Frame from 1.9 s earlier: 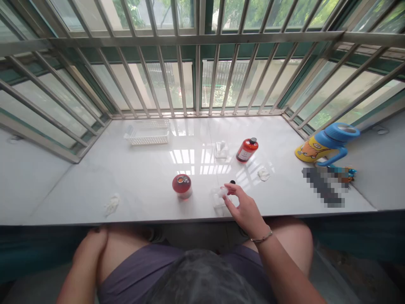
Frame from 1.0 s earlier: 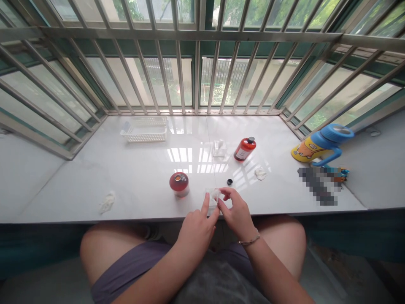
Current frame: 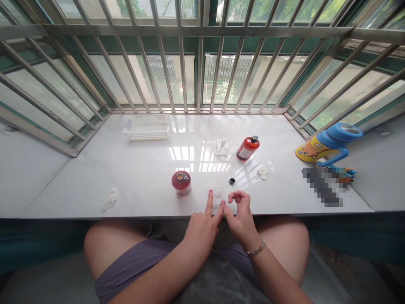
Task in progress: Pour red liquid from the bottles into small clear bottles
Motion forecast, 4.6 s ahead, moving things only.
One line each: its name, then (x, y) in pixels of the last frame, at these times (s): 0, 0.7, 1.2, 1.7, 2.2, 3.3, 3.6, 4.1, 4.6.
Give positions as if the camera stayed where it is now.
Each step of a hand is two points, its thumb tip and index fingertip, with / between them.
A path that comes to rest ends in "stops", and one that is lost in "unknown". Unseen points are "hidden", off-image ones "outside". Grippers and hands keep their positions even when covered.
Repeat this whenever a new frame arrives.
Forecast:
red liquid bottle: (182, 182) (182, 182) (182, 182) (182, 182) (182, 182) (204, 190) stops
black bottle cap: (232, 181) (232, 181) (232, 181) (232, 181) (232, 181) (213, 188) (208, 185) stops
small square clear bottle: (217, 200) (217, 201) (217, 201) (239, 174) (249, 168) stops
left hand: (214, 230)/(223, 202) (213, 227)/(222, 204) (214, 230)/(222, 203) (199, 251)/(205, 239) (177, 244)/(182, 241) (211, 194)/(203, 177) stops
right hand: (226, 205)/(232, 193) (219, 196)/(222, 191) (218, 195)/(225, 195) (240, 172)/(253, 169) (249, 171)/(257, 168) (211, 192)/(214, 183) (203, 189)/(206, 179) (197, 188)/(203, 186) (207, 190)/(203, 180)

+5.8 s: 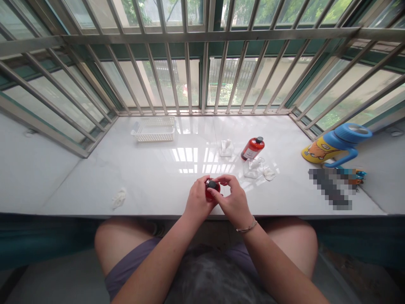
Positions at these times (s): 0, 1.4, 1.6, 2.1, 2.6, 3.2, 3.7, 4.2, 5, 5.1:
red liquid bottle: (211, 192) (211, 192) (211, 193) (211, 193) (210, 192) (222, 184) (231, 164) stops
black bottle cap: (213, 185) (212, 185) (212, 184) (210, 184) (214, 186) (231, 175) (241, 157) stops
left hand: (217, 193)/(210, 178) (216, 193)/(209, 178) (214, 193)/(209, 178) (213, 192)/(209, 176) (144, 235)/(146, 230) (125, 219)/(113, 218) (126, 217)/(112, 218) stops
right hand: (212, 188)/(218, 180) (215, 190)/(217, 183) (215, 189)/(216, 192) (214, 190)/(214, 192) (214, 190)/(210, 185) (231, 178)/(231, 175) (251, 159)/(251, 155) (256, 143)/(256, 142) (255, 142)/(253, 135) (254, 142)/(253, 135)

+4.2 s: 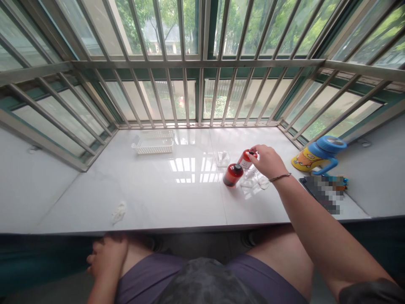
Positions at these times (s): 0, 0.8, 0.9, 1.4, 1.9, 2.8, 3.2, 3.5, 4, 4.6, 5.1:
red liquid bottle: (232, 175) (232, 175) (232, 175) (232, 175) (232, 175) (232, 175) (232, 175) (232, 175) (226, 179) (227, 160) (226, 156)
red liquid bottle with white label: (247, 160) (245, 160) (244, 159) (246, 152) (199, 170) (179, 191) stops
black bottle cap: (237, 167) (237, 167) (237, 167) (237, 167) hidden hidden hidden hidden hidden (231, 151) (230, 148)
black bottle cap: (253, 152) (251, 151) (251, 150) (254, 143) (203, 160) (177, 185) stops
small square clear bottle: (222, 160) (222, 160) (222, 160) (222, 160) (222, 160) (222, 160) (220, 160) (211, 171) (204, 189) stops
right hand: (250, 155)/(250, 153) (249, 154)/(247, 147) (248, 154)/(247, 147) (250, 145)/(252, 136) (204, 162)/(200, 152) (222, 153)/(222, 149) (222, 155)/(222, 152) (214, 167)/(211, 165) (224, 168)/(224, 168) (230, 152)/(229, 154) (248, 169)/(251, 170)

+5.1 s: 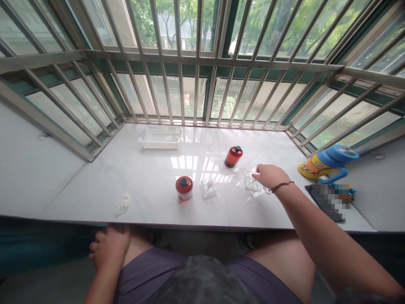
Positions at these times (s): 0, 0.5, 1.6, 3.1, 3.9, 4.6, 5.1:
small square clear bottle: (252, 183) (251, 168) (255, 170) stops
small square clear bottle: (208, 189) (208, 189) (223, 202) stops
white spray pump top: (209, 184) (209, 184) (226, 196) stops
left hand: (128, 224)/(112, 227) (128, 224)/(112, 227) (191, 236)/(189, 230) (218, 207)/(221, 192) stops
right hand: (254, 172)/(257, 172) (257, 160)/(256, 158) (223, 199)/(228, 191) (225, 209)/(232, 190) (222, 210)/(235, 187) stops

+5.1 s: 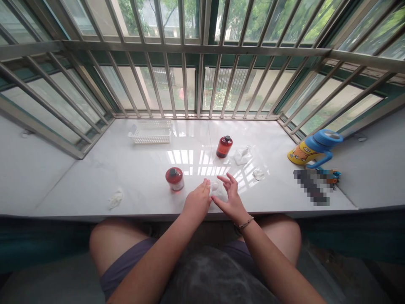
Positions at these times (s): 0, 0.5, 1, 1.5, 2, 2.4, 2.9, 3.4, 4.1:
white spray pump top: (216, 186) (217, 183) (221, 181) (228, 180) (227, 180) (228, 181) (225, 182) (265, 178) (264, 177)
right hand: (214, 196)/(226, 175) (218, 188)/(227, 172) (220, 186)/(232, 170) (228, 182)/(239, 172) (227, 183)/(238, 171) (227, 184)/(238, 170) (226, 187)/(236, 173) (262, 177)/(277, 172) (259, 177)/(266, 172)

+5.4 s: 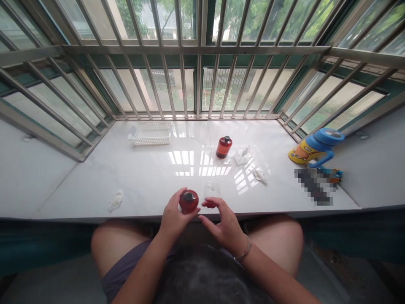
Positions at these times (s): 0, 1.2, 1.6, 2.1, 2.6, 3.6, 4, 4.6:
red liquid bottle with white label: (189, 202) (201, 219) (201, 221) (202, 220) (204, 226) (206, 230) (205, 226) (204, 225)
black bottle cap: (189, 197) (207, 216) (208, 217) (210, 219) (212, 223) (213, 225) (229, 195) (241, 180)
left hand: (196, 207)/(185, 189) (203, 223)/(202, 204) (205, 224)/(203, 205) (207, 225)/(205, 206) (210, 231)/(208, 209) (211, 236)/(211, 211) (210, 238)/(207, 209) (208, 237)/(204, 209)
right hand: (203, 216)/(206, 201) (207, 222)/(202, 203) (210, 225)/(200, 206) (210, 227)/(202, 208) (214, 230)/(200, 214) (220, 231)/(201, 222) (228, 200)/(224, 191) (242, 182)/(244, 183)

